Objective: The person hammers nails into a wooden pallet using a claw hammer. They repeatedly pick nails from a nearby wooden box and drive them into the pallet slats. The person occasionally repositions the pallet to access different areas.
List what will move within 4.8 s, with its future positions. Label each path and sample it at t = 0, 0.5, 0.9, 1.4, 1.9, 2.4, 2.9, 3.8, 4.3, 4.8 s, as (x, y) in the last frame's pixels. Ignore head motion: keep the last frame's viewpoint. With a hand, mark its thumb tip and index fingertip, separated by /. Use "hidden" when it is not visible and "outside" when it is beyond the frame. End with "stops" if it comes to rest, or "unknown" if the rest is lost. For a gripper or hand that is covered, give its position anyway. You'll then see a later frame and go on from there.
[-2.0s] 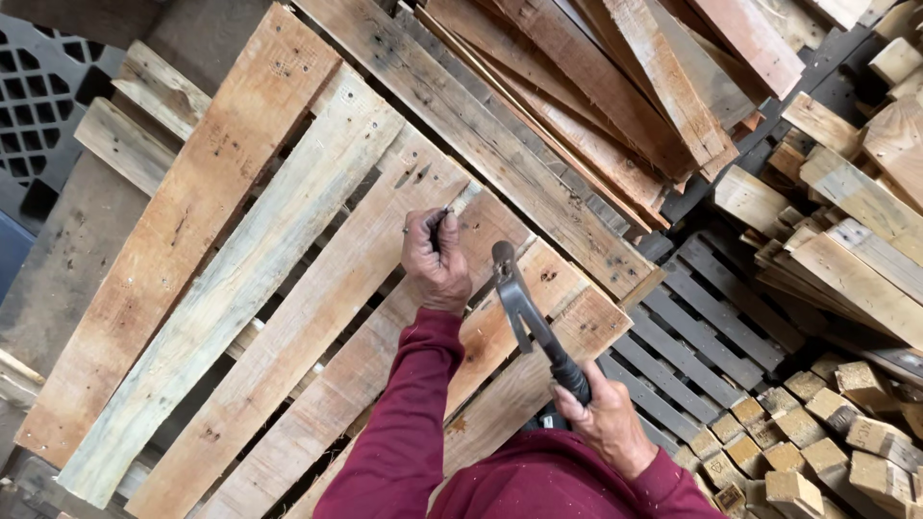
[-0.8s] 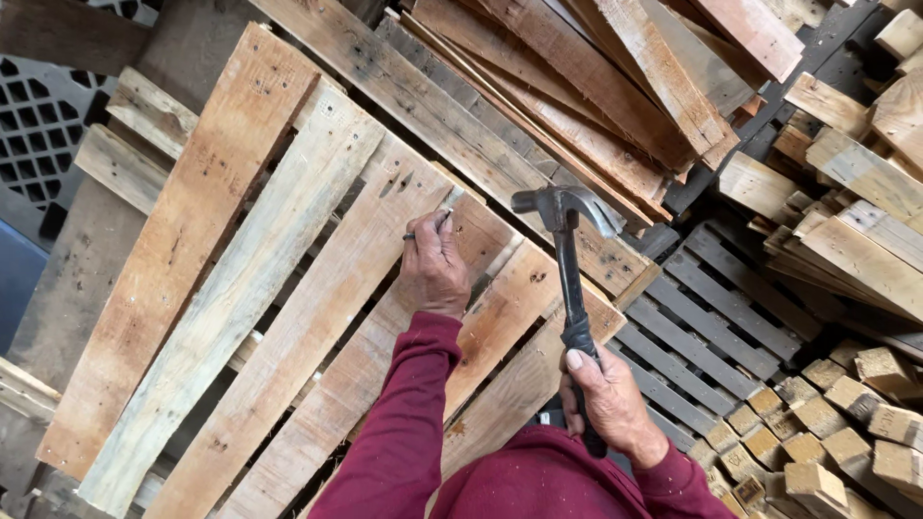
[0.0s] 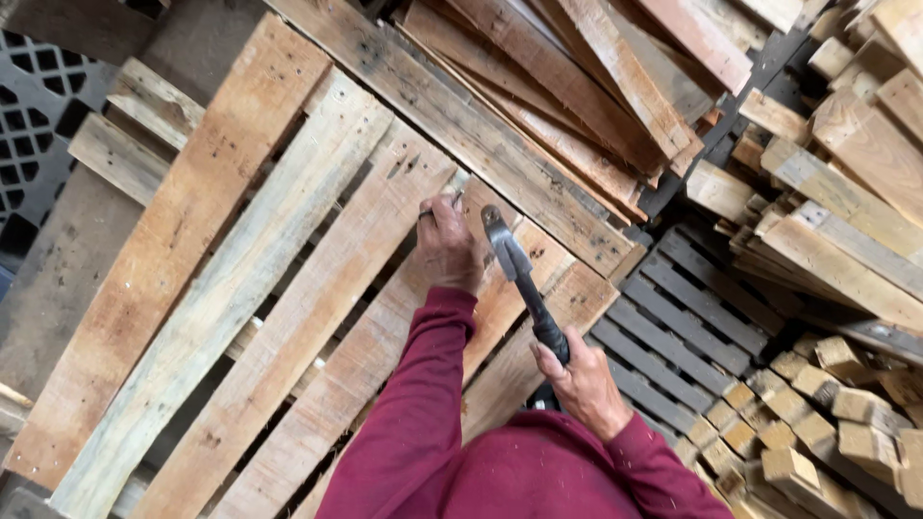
claw hammer with black handle: (529, 293) (558, 269) (563, 264) (567, 257) (571, 242) (814, 295) (664, 271) (559, 254) (578, 267) (837, 396)
handful of dark metal nails: (454, 200) (451, 193) (448, 192) (465, 192) (476, 195) (423, 213) (416, 217) (430, 209) (482, 217) (437, 207)
left hand: (453, 204)/(447, 193) (454, 194)/(450, 190) (457, 189)/(451, 185) (464, 190)/(467, 183) (482, 199)/(478, 183) (424, 204)/(424, 194) (417, 212)/(415, 198) (443, 197)/(439, 200) (489, 220)/(486, 208) (445, 204)/(438, 191)
right hand: (533, 345)/(546, 343) (555, 331)/(556, 329) (562, 337)/(560, 342) (561, 337)/(560, 326) (565, 331)/(568, 333) (919, 389)/(822, 336) outside (573, 336)/(575, 327) (583, 350)/(585, 352) (744, 469)/(678, 365)

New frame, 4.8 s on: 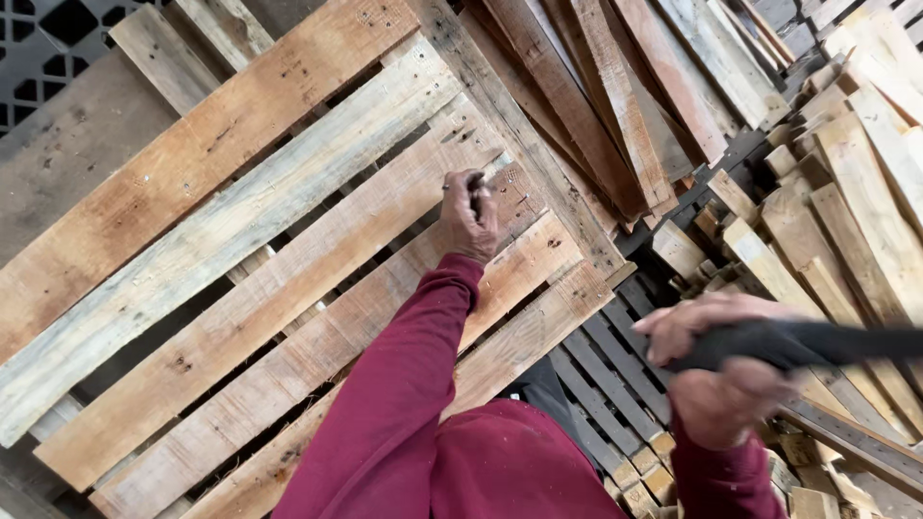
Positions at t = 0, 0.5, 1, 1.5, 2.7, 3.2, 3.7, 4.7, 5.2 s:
claw hammer with black handle: (822, 343) (879, 330) (890, 299) (575, 254) (563, 183) (641, 289) (582, 358) (567, 357) (551, 357)
handful of dark metal nails: (475, 189) (465, 183) (462, 183) (459, 176) hidden (500, 305) (524, 336) (528, 366) (519, 327)
left hand: (482, 188)/(480, 175) (468, 181)/(467, 175) (465, 177)/(466, 175) (468, 170)/(469, 161) (490, 326)/(453, 288) (494, 296)/(513, 284) (522, 320)/(545, 317) (528, 341)/(531, 339) (518, 305)/(521, 313)
right hand: (746, 396)/(700, 323) (887, 373)/(818, 311) (897, 316)/(836, 308) (567, 302)/(564, 312) (567, 256)/(576, 243) (605, 356)/(615, 347) (553, 419)/(560, 419) (542, 413)/(550, 413) (527, 409)/(533, 412)

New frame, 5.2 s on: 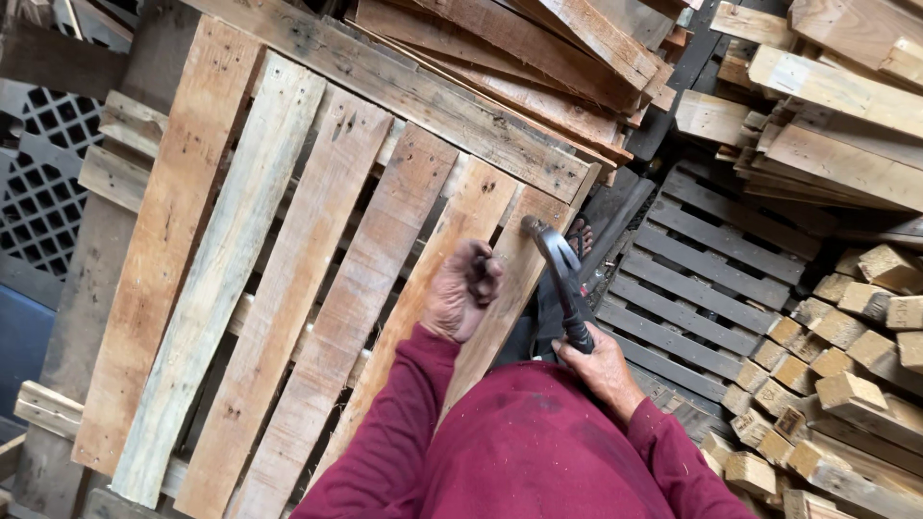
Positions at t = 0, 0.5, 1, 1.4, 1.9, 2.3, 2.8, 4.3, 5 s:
claw hammer with black handle: (562, 284) (574, 276) (570, 232) (588, 171) (706, 97) (618, 125) (560, 133) (554, 239) (573, 242)
handful of dark metal nails: (480, 270) (451, 180) (474, 176) (467, 179) (446, 177) (440, 177) (434, 179) (466, 213) (462, 197)
left hand: (468, 248)/(478, 255) (464, 181)/(462, 177) (482, 173)/(475, 162) (472, 175)/(465, 157) (449, 174)/(441, 161) (446, 178)/(437, 163) (440, 176)/(428, 164) (473, 206)/(470, 194) (475, 205)/(470, 200)
right hand: (556, 345)/(564, 346) (579, 336)/(585, 327) (576, 295)/(585, 299) (588, 251)/(587, 257) (659, 298)/(585, 231) (627, 211)/(629, 235) (575, 211)/(589, 245) (568, 288)/(582, 303) (577, 300)/(581, 298)

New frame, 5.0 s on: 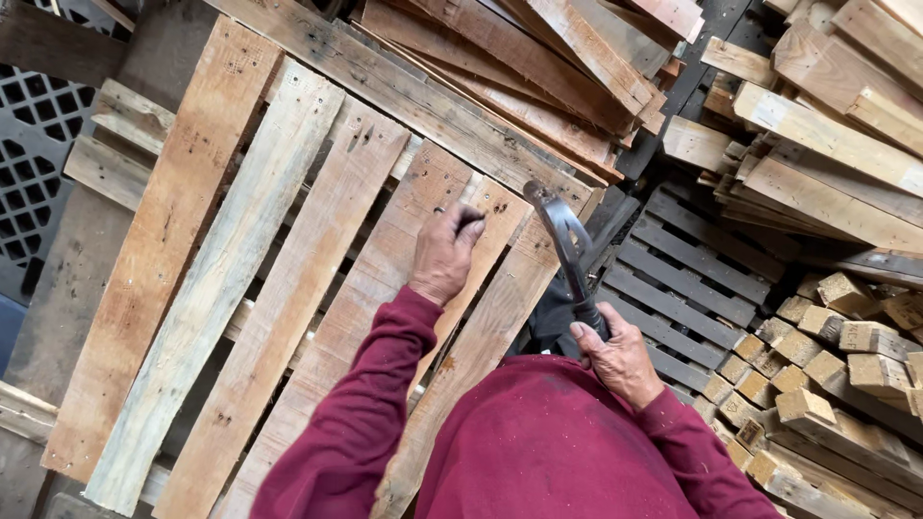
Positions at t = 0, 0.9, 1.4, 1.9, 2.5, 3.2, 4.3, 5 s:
claw hammer with black handle: (573, 267) (578, 273) (569, 258) (572, 246) (618, 181) (629, 263) (589, 277) (868, 266)
handful of dark metal nails: (470, 218) (492, 210) (505, 204) hidden hidden (455, 209) hidden hidden
left hand: (482, 226)/(477, 221) (511, 205)/(504, 199) (519, 202)/(513, 194) (463, 207)/(464, 203) (458, 206)/(456, 193) (461, 205)/(465, 195) (542, 218)/(543, 207) (511, 258)/(485, 224)
right hand: (575, 323)/(577, 320) (580, 323)/(588, 338) (576, 320)/(582, 328) (585, 301)/(592, 316) (631, 281)/(623, 284) (614, 325)/(615, 322) (600, 332)/(605, 348) (829, 337)/(754, 332)

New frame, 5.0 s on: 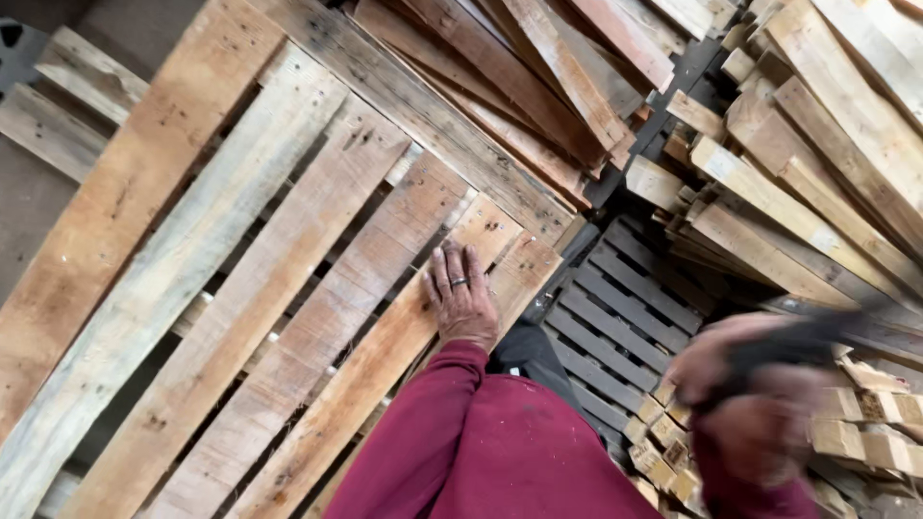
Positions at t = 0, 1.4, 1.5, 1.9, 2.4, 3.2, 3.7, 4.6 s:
claw hammer with black handle: (829, 332) (561, 296) (584, 294) (523, 235) (310, 231) (306, 267) stops
left hand: (487, 279)/(467, 243) (483, 268)/(471, 232) (486, 265)/(472, 233) (482, 252)/(466, 219) (397, 306)/(388, 300) (391, 330)/(368, 313) (171, 500)/(159, 496) outside
right hand: (782, 386)/(716, 375) (573, 343)/(571, 367) (585, 342)/(582, 362) (545, 278)/(554, 292) (400, 291)/(379, 265) (332, 351)/(318, 346) (274, 420)/(269, 415) outside

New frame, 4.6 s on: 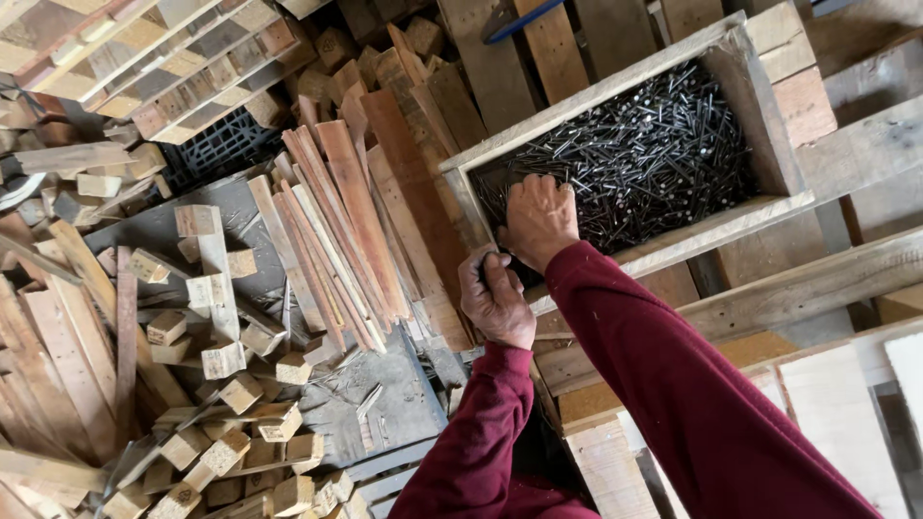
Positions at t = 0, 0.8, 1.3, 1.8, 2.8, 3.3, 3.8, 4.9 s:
handful of dark metal nails: hidden (579, 181) (558, 204) (577, 212) outside outside outside outside
left hand: (491, 258)/(494, 250) (569, 142)/(581, 161) (540, 152)/(558, 158) (565, 166)/(582, 186) outside outside outside outside
right hand: (500, 233)/(523, 201) (582, 211)/(583, 195) (575, 228)/(579, 216) (617, 295)/(615, 278) outside outside outside outside

